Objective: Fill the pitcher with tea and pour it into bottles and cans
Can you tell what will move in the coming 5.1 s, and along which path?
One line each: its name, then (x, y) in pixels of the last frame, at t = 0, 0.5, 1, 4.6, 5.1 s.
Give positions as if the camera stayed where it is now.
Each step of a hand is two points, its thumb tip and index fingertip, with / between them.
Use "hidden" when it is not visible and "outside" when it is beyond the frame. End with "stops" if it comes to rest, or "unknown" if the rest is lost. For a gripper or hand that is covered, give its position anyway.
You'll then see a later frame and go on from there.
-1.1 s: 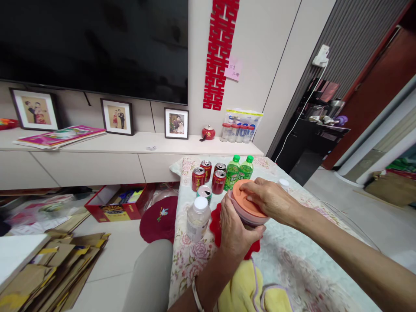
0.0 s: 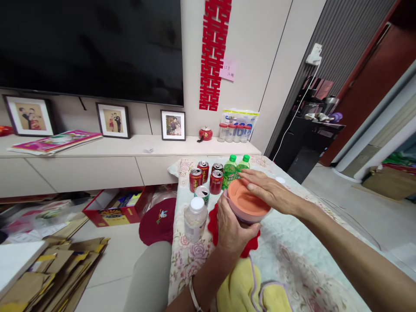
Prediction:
clear plastic bottle: (195, 221) (195, 221) (195, 221) (196, 220) (232, 286)
white bottle cap: (197, 204) (197, 204) (197, 204) (199, 204) (249, 274)
left hand: (254, 222)/(227, 194) (253, 226)/(225, 194) (234, 246)/(223, 216) (206, 227)/(190, 206) (231, 302)/(222, 264)
right hand: (246, 187)/(234, 178) (253, 187)/(244, 175) (266, 212)/(260, 200) unknown

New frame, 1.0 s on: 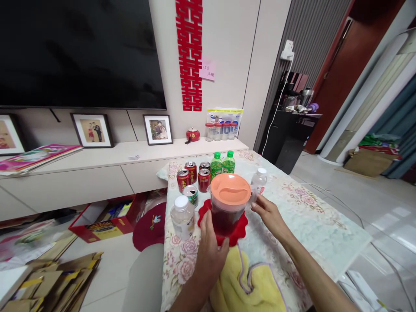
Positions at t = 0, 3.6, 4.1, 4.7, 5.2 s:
clear plastic bottle: (183, 220) (183, 218) (221, 272) (234, 288) (228, 284)
white bottle cap: (181, 202) (184, 203) (232, 258) (247, 252) (264, 246)
left hand: (223, 237)/(211, 210) (194, 223)/(177, 206) (221, 288)/(211, 255) (241, 310)/(233, 264) (236, 304)/(227, 264)

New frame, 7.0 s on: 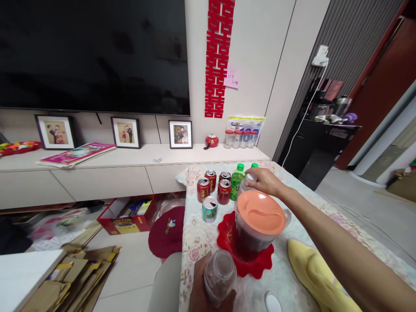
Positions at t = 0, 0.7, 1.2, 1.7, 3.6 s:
orange pitcher lid: (260, 212) (260, 212) (260, 212) (261, 212) (306, 221)
clear plastic pitcher: (254, 235) (254, 235) (254, 235) (256, 234) (299, 252)
clear plastic bottle: (219, 277) (218, 275) (207, 263) (203, 224) (249, 224)
left hand: (219, 263)/(209, 249) (225, 283)/(206, 257) (220, 272)/(199, 251) (219, 238)/(201, 221) (253, 243)/(245, 214)
right hand: (244, 182)/(244, 175) (267, 190)/(264, 190) (283, 206)/(280, 219) (286, 209)/(294, 227) (346, 229)/(359, 251)

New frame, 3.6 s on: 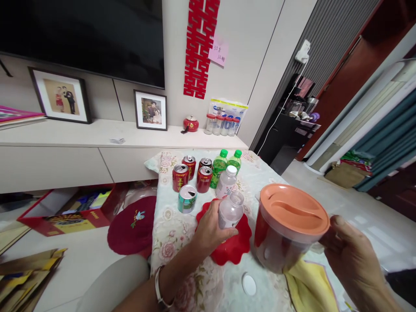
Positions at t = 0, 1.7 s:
orange pitcher lid: (294, 209) (274, 204)
clear plastic pitcher: (283, 239) (276, 234)
right hand: (327, 215)/(330, 232) (307, 202)/(315, 221)

